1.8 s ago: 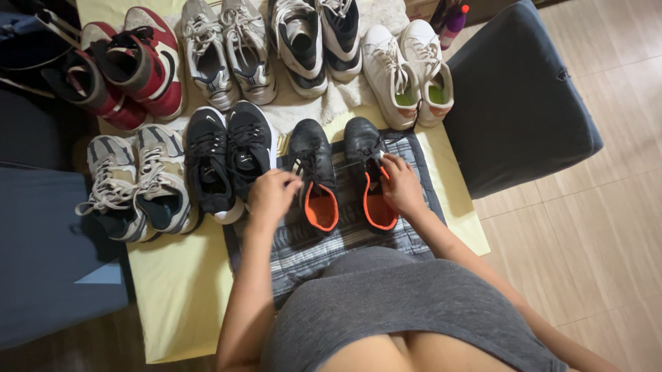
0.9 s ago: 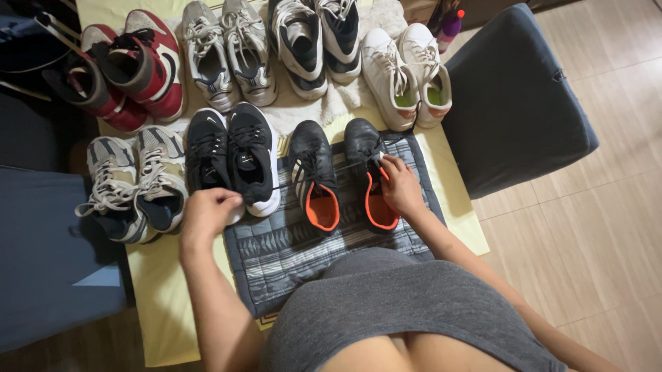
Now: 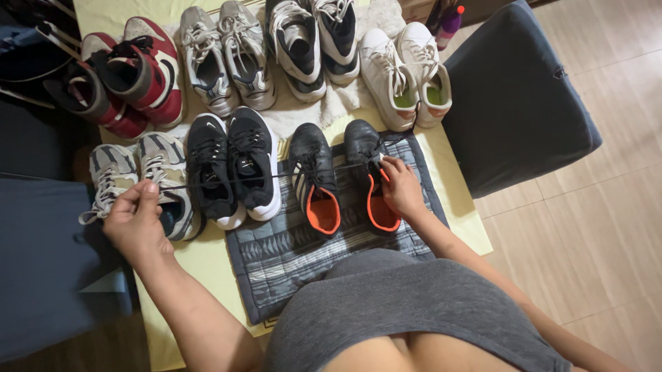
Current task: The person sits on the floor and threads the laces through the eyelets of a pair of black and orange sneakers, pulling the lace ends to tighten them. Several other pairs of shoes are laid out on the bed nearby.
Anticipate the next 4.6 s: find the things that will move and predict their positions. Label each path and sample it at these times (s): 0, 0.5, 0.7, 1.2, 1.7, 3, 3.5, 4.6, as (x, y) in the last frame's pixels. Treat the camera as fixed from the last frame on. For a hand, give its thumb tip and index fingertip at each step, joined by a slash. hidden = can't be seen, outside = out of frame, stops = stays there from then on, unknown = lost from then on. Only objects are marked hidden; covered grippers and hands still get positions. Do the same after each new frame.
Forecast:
black shoelace: (295, 174) (298, 176) (318, 174) (351, 151) (354, 155) (355, 148) (355, 163) (354, 164)
left hand: (153, 186)/(146, 183) (183, 175)/(154, 170) (238, 173)/(221, 168) (329, 155)/(320, 152) (335, 158)/(334, 153) (333, 141)/(332, 138) (359, 194)/(359, 189) (352, 197)/(349, 196)
right hand: (384, 180)/(382, 161) (372, 176)/(380, 170) (375, 171)/(381, 170) (379, 165)/(383, 160) (380, 163)/(382, 158) (385, 162)/(380, 162) (377, 168)/(371, 161) (382, 167)/(373, 161)

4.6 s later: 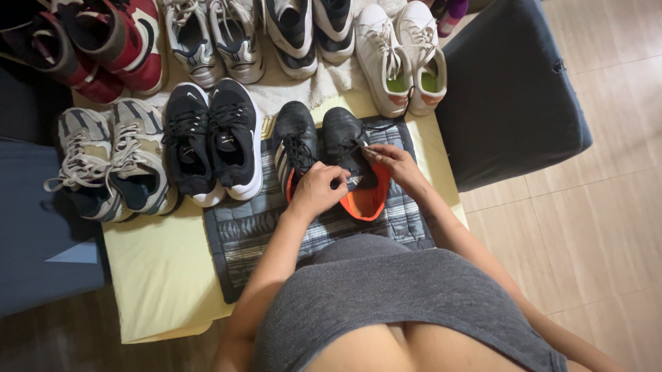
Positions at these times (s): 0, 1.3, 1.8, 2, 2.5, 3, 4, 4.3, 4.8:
black shoelace: (350, 151) (362, 143) (366, 146) (369, 148) (393, 142) (360, 141) (369, 148) (368, 149) (382, 150)
left hand: (345, 185)/(342, 183) (369, 155)/(366, 158) (371, 154)/(367, 156) (369, 160)/(366, 157) (351, 186)/(351, 175) (348, 187)/(348, 174) (346, 187)/(346, 177) (342, 187)/(341, 170) (342, 187)/(342, 171)
right hand: (378, 156)/(369, 149) (381, 156)/(378, 156) (382, 152)/(376, 151) (379, 155)/(378, 156) (456, 126)/(453, 127) (357, 141)/(355, 132) (385, 154)/(386, 150) (370, 159)/(370, 152) (415, 142)/(420, 140)

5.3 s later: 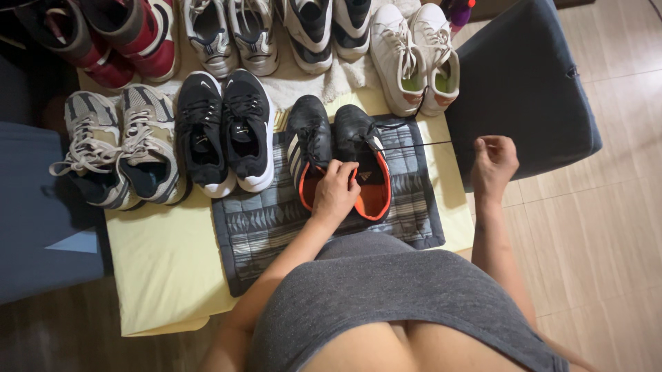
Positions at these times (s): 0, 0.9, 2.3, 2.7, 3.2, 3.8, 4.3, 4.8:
black shoelace: (405, 147) (395, 144) (398, 140) (400, 140) (369, 141) (378, 140) stops
left hand: (354, 181)/(355, 165) (359, 182)/(354, 173) (360, 180)/(357, 170) (363, 171)/(358, 166) (366, 152)/(365, 150) (366, 150)/(364, 148) (368, 153)/(364, 152) (369, 154)/(365, 154)
right hand: (478, 140)/(480, 142) (355, 151)/(357, 147) (359, 148)/(363, 144) (369, 153)/(367, 145) (374, 151)/(376, 149) (382, 155)/(382, 151) (378, 155)/(378, 151) (378, 155)/(376, 151)

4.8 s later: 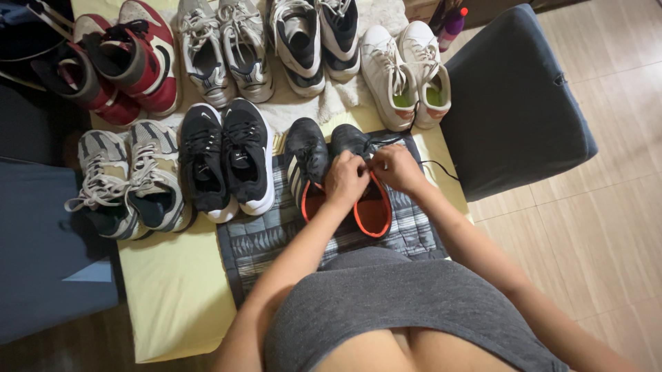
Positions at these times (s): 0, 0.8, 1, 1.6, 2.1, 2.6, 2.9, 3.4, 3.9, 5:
black shoelace: (371, 158) (390, 158) (396, 157) (398, 152) (404, 151) (369, 165) stops
left hand: (366, 170)/(362, 169) (360, 193)/(349, 170) (348, 187)/(344, 171) (339, 181)/(338, 171) (341, 181)/(339, 171) (347, 182)/(342, 168) (359, 166)/(360, 156) (365, 164)/(367, 161) (364, 166)/(365, 165) (362, 163)/(359, 163)
right hand: (376, 169)/(373, 166) (422, 149)/(417, 153) (442, 139)/(439, 144) (449, 138)/(440, 127) (466, 119)/(465, 84) (386, 168)/(378, 140) (376, 176)/(367, 145) (376, 173)/(374, 171) (376, 171)/(377, 176) (369, 168)/(370, 168)

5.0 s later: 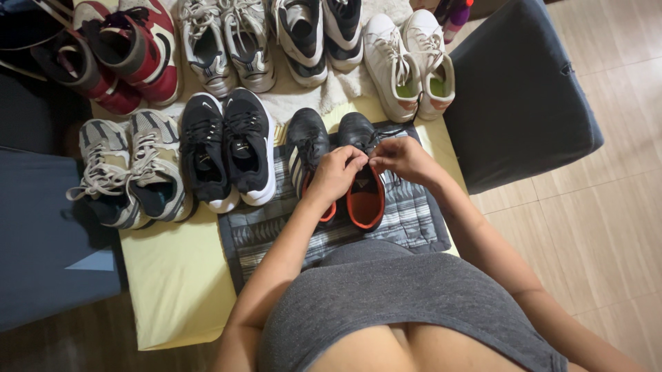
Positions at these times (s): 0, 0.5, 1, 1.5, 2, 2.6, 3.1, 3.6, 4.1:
black shoelace: (369, 157) (367, 155) (364, 157) (359, 156) (357, 157) (356, 157) (355, 158) (343, 163) (310, 168)
left hand: (364, 158)/(362, 157) (363, 157)/(359, 154) (364, 171)/(351, 157) (342, 173)/(342, 167) (342, 172)/(341, 166) (342, 172)/(342, 168) (343, 169)/(343, 169) (287, 149)/(289, 150) (203, 163)/(205, 163)
right hand: (372, 162)/(373, 162) (372, 159)/(371, 157) (372, 159)/(370, 155) (357, 172)/(359, 169) (352, 173)/(357, 173) (350, 175)/(355, 175) (355, 176)/(358, 173) (369, 177)/(382, 145) (367, 181)/(380, 165)

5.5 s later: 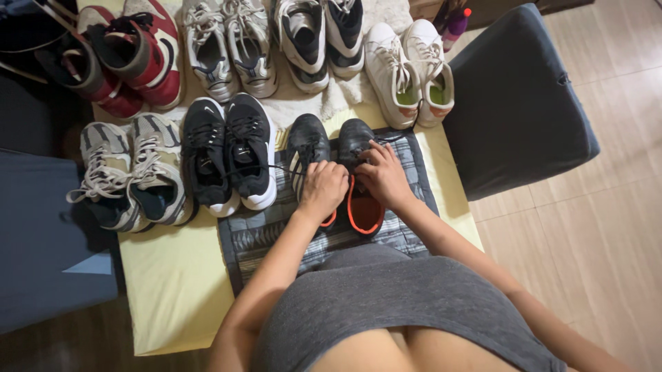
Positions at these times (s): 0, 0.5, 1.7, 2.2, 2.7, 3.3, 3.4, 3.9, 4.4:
black shoelace: (346, 162) (347, 162) (347, 163) (347, 164) (348, 166) (327, 174) (324, 174) (320, 171) (359, 159)
left hand: (347, 177)/(345, 175) (347, 175)/(344, 174) (346, 178)/(343, 176) (346, 177)/(342, 176) (345, 178)/(343, 178) (261, 172)/(255, 173) (252, 172)/(244, 174) (221, 155)/(216, 150) (345, 160)/(342, 152)
right hand: (360, 177)/(358, 171) (356, 176)/(356, 171) (359, 179)/(357, 174) (356, 180)/(355, 175) (356, 183)/(355, 178) (373, 179)/(379, 173) (377, 178)/(380, 174) (386, 178)/(384, 177) (391, 176)/(387, 178)

